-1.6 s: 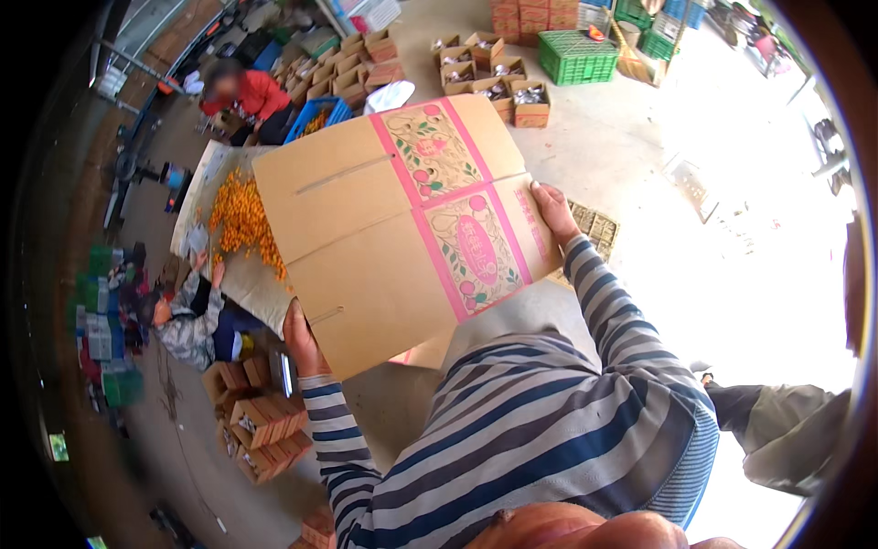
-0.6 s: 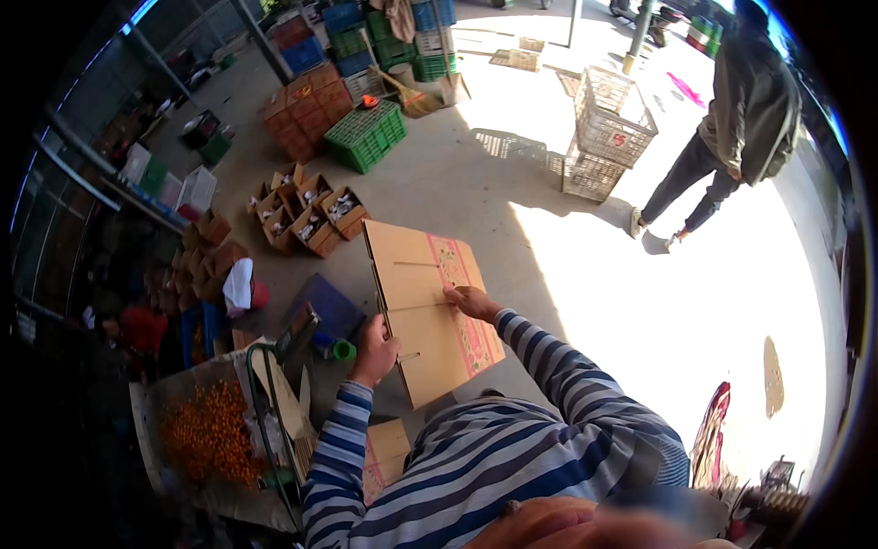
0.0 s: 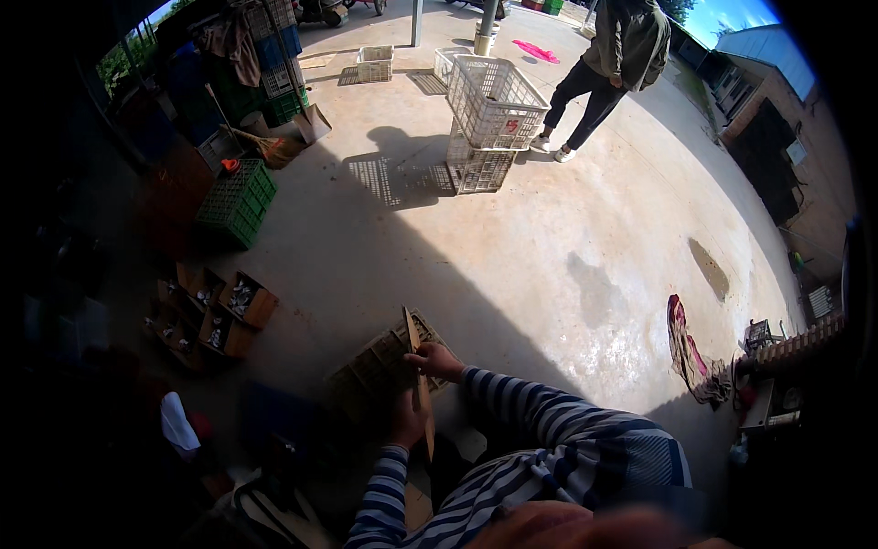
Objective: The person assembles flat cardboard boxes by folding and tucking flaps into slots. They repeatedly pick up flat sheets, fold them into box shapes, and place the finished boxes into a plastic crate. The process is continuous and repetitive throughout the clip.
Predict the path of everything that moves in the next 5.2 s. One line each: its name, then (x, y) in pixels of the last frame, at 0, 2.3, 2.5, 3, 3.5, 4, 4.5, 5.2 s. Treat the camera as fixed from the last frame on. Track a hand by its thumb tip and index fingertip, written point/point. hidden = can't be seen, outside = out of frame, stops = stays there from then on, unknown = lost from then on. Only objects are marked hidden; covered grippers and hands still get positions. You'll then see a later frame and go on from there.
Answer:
cardboard box with pink print: (418, 382) (384, 375) (378, 368) (383, 361) (407, 350) (405, 356) stops
left hand: (426, 406)/(414, 385) (336, 407)/(337, 411) (336, 386)/(315, 387) (364, 356)/(352, 354) (410, 313)/(401, 315) (400, 347)/(397, 353) (395, 352)/(393, 352) (406, 341)/(400, 349)
right hand: (407, 357)/(419, 362) (433, 331)/(434, 329) (422, 351)/(419, 339) (411, 362)/(410, 350) (429, 326)/(430, 318) (421, 339)/(424, 334) (408, 352)/(415, 337) (407, 342)/(406, 344)

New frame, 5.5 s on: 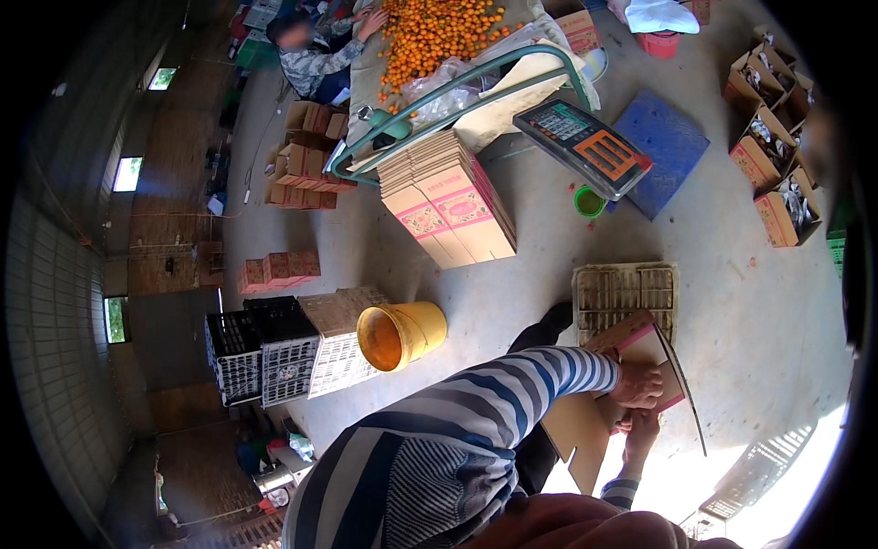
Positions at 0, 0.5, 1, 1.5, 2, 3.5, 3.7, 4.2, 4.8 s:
cardboard box with pink print: (620, 395) (605, 385) (625, 374) (627, 381) (628, 381) (634, 387) (636, 381) (635, 373) (608, 368)
left hand: (642, 410)/(643, 399) (535, 392)/(559, 382) (606, 362)/(600, 350) (575, 397)/(612, 369) (604, 377)/(614, 357) (641, 379)/(665, 364) (623, 394)/(656, 370) (644, 309)/(642, 320) (602, 329)/(599, 318)
right hand: (637, 412)/(637, 407) (579, 445)/(596, 430) (608, 420)/(627, 428) (588, 426)/(621, 409) (617, 406)/(635, 407) (682, 391)/(675, 400) (662, 396)/(672, 401) (675, 421)/(662, 401) (618, 402)/(620, 406)

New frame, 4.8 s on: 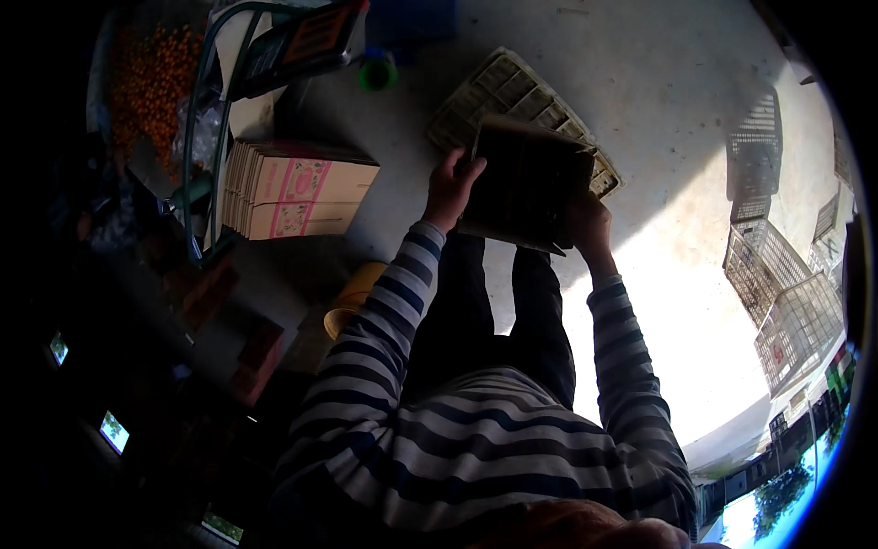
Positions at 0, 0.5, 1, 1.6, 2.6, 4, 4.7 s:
cardboard box with pink print: (525, 185) (525, 160) (526, 161) (501, 196) (132, 344) hidden hidden
cardboard box with pink print: (310, 198) (310, 198) (310, 198) (310, 198) (310, 198) (305, 239) (307, 253)
left hand: (480, 161)/(472, 155) (523, 145)/(517, 133) (535, 142)/(523, 133) (487, 275)/(488, 252) (133, 333)/(130, 338) (279, 275)/(279, 266) (244, 301)/(237, 293)
right hand: (568, 203)/(574, 205) (551, 189)/(557, 190) (555, 190)/(559, 180) (543, 220)/(546, 220) (397, 288)/(405, 289) (359, 287)/(370, 286) (354, 309)/(346, 287)

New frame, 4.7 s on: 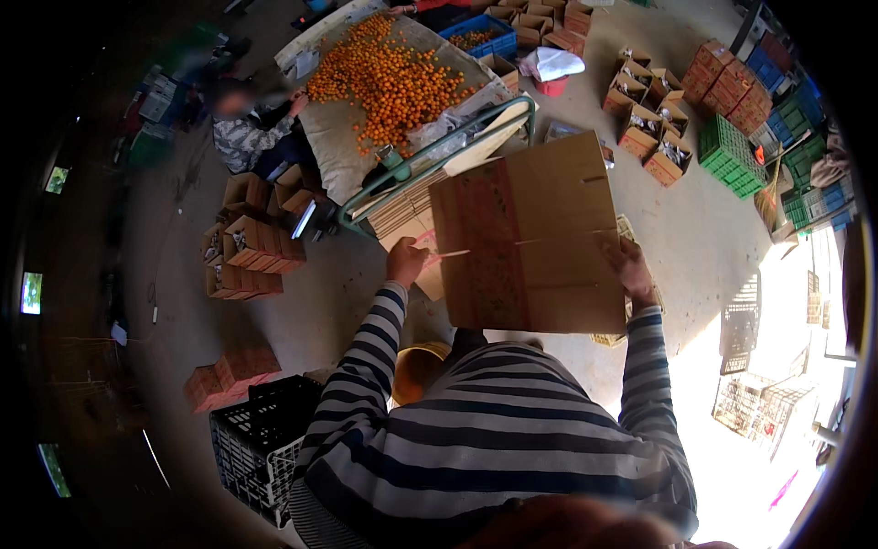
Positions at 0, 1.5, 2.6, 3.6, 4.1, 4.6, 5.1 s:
cardboard box with pink print: (528, 240) (652, 258) (642, 275) (639, 288) (639, 281) (631, 273) (627, 282)
left hand: (426, 249)/(416, 242) (665, 306)/(661, 303) (640, 321)/(639, 315) (644, 277)/(642, 271) (632, 284)/(631, 273) (631, 303)/(633, 286) (627, 296)/(626, 285)
right hand: (607, 248)/(600, 240) (665, 278)/(657, 285) (652, 282)/(656, 276) (666, 260)/(673, 252) (636, 278)/(637, 268) (660, 257)/(664, 246) (646, 263)/(651, 245)

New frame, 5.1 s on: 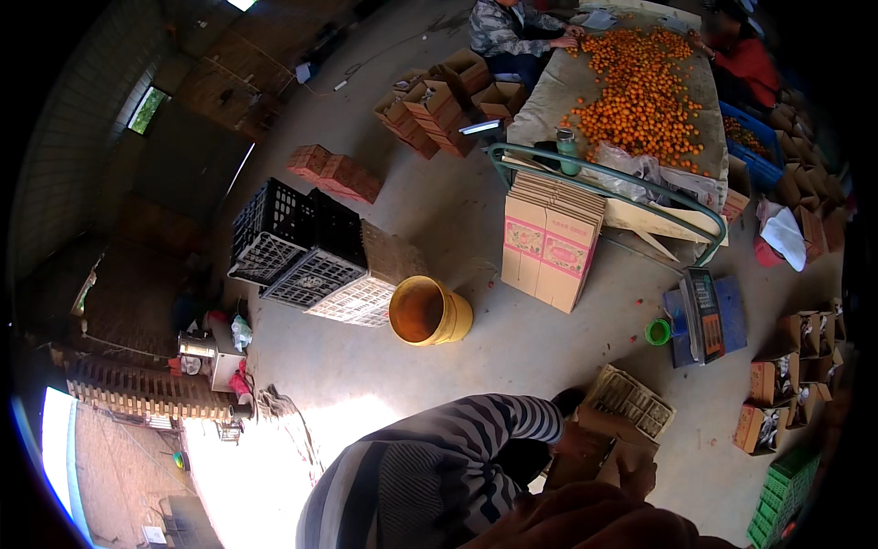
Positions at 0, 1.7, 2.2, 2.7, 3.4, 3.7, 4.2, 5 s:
cardboard box with pink print: (601, 450) (574, 460) (588, 459) (589, 459) (591, 452) (594, 451) (592, 451) (608, 455)
left hand: (580, 457)/(592, 451) (571, 446)/(584, 444) (538, 477)/(558, 470) (577, 451)/(572, 445) (551, 469)/(583, 447) (558, 464)/(583, 448) (570, 454)/(575, 436) (624, 419)/(620, 416)
right hand: (621, 461)/(645, 458) (590, 484)/(591, 484) (574, 500)/(582, 493) (578, 491)/(580, 499) (571, 485)/(585, 476) (571, 485)/(585, 475) (584, 477)/(604, 464) (648, 484)/(631, 475)

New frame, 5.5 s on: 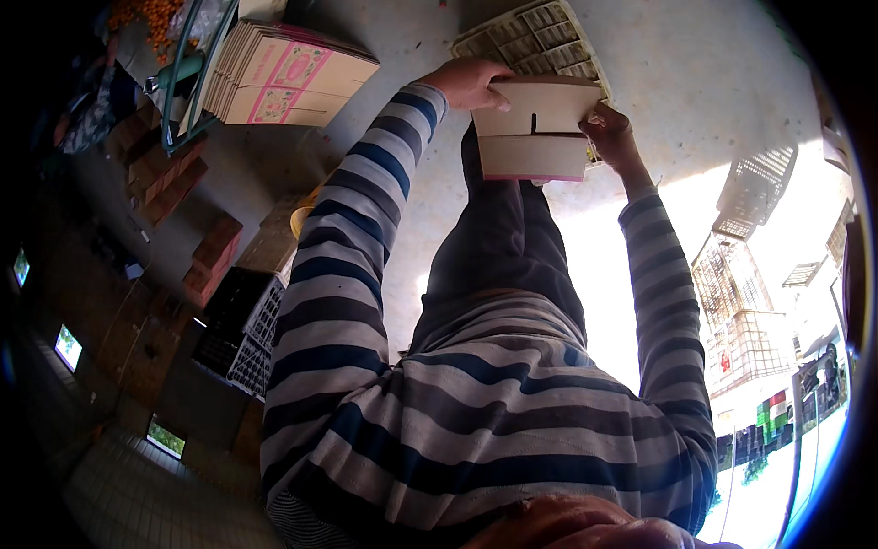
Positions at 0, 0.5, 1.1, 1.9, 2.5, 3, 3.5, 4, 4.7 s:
cardboard box with pink print: (532, 130) (538, 129) (531, 129) (552, 122) (544, 126) (569, 144) hidden hidden hidden
cardboard box with pink print: (305, 82) (305, 82) (305, 82) (305, 82) (305, 82) (305, 82) (305, 82) (309, 84) (332, 115)
left hand: (507, 108)/(511, 81) (515, 112)/(517, 83) (506, 117)/(482, 85) (504, 113)/(491, 104) (561, 97)/(551, 85) (563, 158)/(560, 141) (358, 166)/(354, 161) (269, 69)/(260, 67) (260, 141)/(264, 137)
right hand: (580, 122)/(579, 116) (585, 82)/(590, 92) (569, 135)/(576, 126) (585, 138)/(590, 145) (584, 148)/(592, 144) (591, 168)/(593, 170) unknown

